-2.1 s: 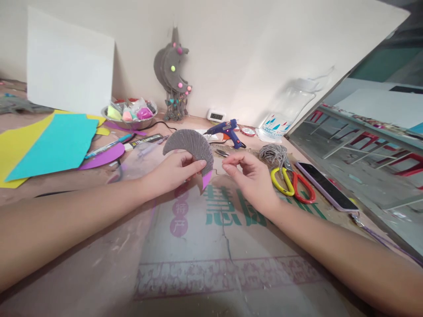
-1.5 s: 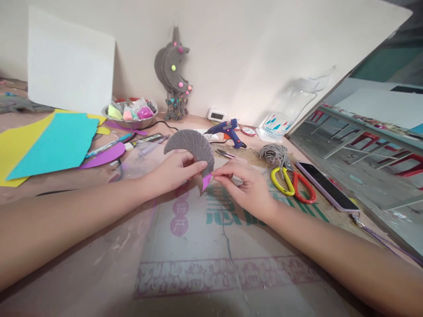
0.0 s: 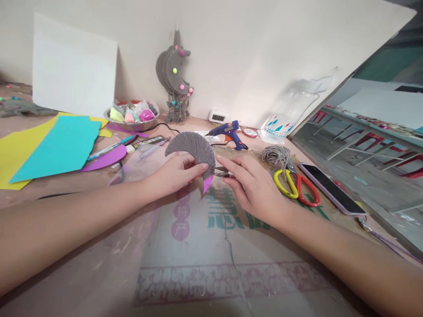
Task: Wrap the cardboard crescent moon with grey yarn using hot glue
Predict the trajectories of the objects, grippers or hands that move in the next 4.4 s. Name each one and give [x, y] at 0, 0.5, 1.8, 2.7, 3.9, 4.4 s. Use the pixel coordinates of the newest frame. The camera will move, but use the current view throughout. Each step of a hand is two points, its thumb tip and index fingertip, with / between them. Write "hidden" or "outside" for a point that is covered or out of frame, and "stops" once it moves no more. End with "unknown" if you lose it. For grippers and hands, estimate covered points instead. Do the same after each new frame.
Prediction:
small pink thread snips: [223, 173] [222, 176] [216, 181] hidden [229, 163] [229, 163]
right hand: [226, 178]/[217, 159] [224, 183]/[219, 171] [221, 183]/[220, 177] [232, 162]/[227, 150] [222, 167]/[215, 171] [213, 180]/[212, 183]

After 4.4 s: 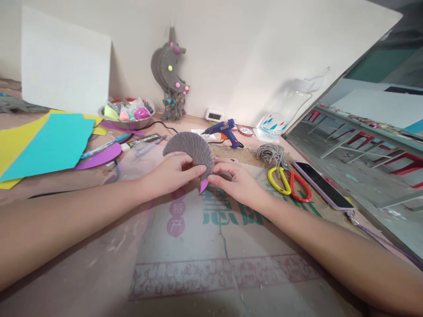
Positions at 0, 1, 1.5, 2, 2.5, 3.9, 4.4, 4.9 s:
grey yarn-wrapped crescent with purple tip: [194, 146] [193, 143] [186, 140] [180, 137] [181, 137] [186, 140] stops
left hand: [207, 167]/[192, 180] [207, 164]/[196, 175] [198, 153]/[196, 165] [191, 148]/[191, 160] [192, 148]/[189, 162] [194, 151]/[194, 160] [195, 151]/[194, 162] [197, 151]/[194, 164]
right hand: [208, 177]/[208, 180] [209, 176]/[212, 181] [214, 178]/[215, 165] [263, 169]/[261, 175] [336, 95]/[309, 111] unknown

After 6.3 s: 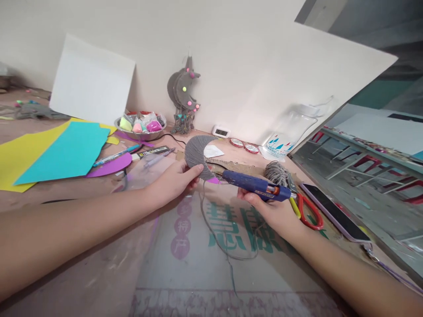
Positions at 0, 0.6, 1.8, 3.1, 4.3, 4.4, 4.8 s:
blue hot glue gun: [254, 184] [246, 189] [244, 190] [246, 187] [250, 185] [248, 185] [250, 179]
right hand: [245, 191]/[244, 195] [236, 197]/[237, 193] [233, 197]/[231, 184] [237, 192]/[237, 187] [240, 190]/[238, 187] [239, 190]/[238, 187] [242, 183]/[243, 188]

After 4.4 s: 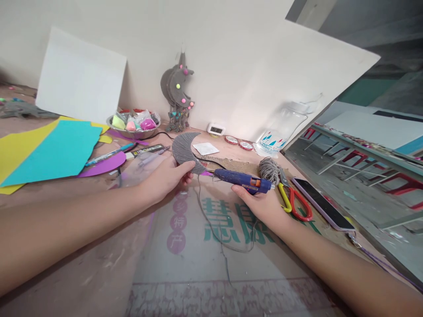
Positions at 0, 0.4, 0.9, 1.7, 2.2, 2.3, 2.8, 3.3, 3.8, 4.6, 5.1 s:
grey yarn-wrapped crescent with purple tip: [182, 149] [183, 149] [188, 149] [191, 151] [193, 152] [193, 152] [189, 149] [191, 152] [199, 172] [194, 152] [192, 146]
blue hot glue gun: [242, 180] [244, 174] [235, 142] [225, 142] stops
ball of grey yarn: [269, 170] [269, 170] [271, 170] [273, 170] [270, 160] stops
left hand: [199, 164]/[191, 168] [200, 164]/[194, 169] [202, 165]/[194, 174] [205, 167]/[197, 174] [206, 168]/[196, 178] [207, 168]/[195, 179] [200, 163]/[194, 174] [202, 169]/[195, 180] [209, 183]/[205, 174] [205, 176]/[198, 166] [203, 173]/[195, 162]
right hand: [233, 185]/[232, 183] [236, 178]/[237, 183] [231, 148]/[233, 149] [265, 159]/[269, 162] [268, 173]/[267, 161] [273, 169]/[272, 159] [221, 189]/[223, 184] [214, 191]/[209, 193] [228, 172]/[221, 175] [233, 174]/[227, 181] [229, 175]/[226, 184]

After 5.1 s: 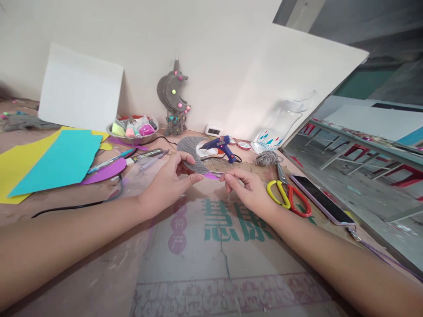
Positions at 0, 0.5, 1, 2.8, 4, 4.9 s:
grey yarn-wrapped crescent with purple tip: [188, 150] [195, 154] stops
left hand: [201, 175]/[193, 165] [207, 183]/[197, 173] [199, 176]/[199, 175] [198, 183]/[198, 173] stops
right hand: [226, 175]/[223, 185] [225, 173]/[222, 181] [233, 169]/[229, 168] unknown

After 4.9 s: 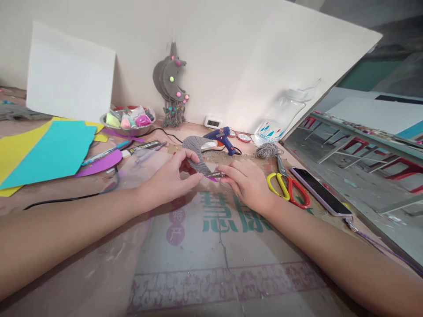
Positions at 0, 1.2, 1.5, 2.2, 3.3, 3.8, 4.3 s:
grey yarn-wrapped crescent with purple tip: [192, 148] [200, 150] [199, 148] [197, 149] [196, 145] [189, 155] [180, 153]
small pink thread snips: [216, 174] [235, 161] [235, 161] [235, 161] [235, 161] [235, 161] hidden
left hand: [198, 174]/[197, 164] [195, 164]/[200, 149] [196, 165]/[201, 166] [204, 177]/[198, 167] [199, 162]/[196, 138] [198, 160]/[196, 163] [195, 163]/[189, 177]
right hand: [221, 180]/[218, 170] [215, 176]/[208, 169] [214, 179]/[210, 178] [216, 175]/[218, 180] [214, 179]/[214, 183] [214, 190]/[212, 190] [218, 171]/[213, 154]

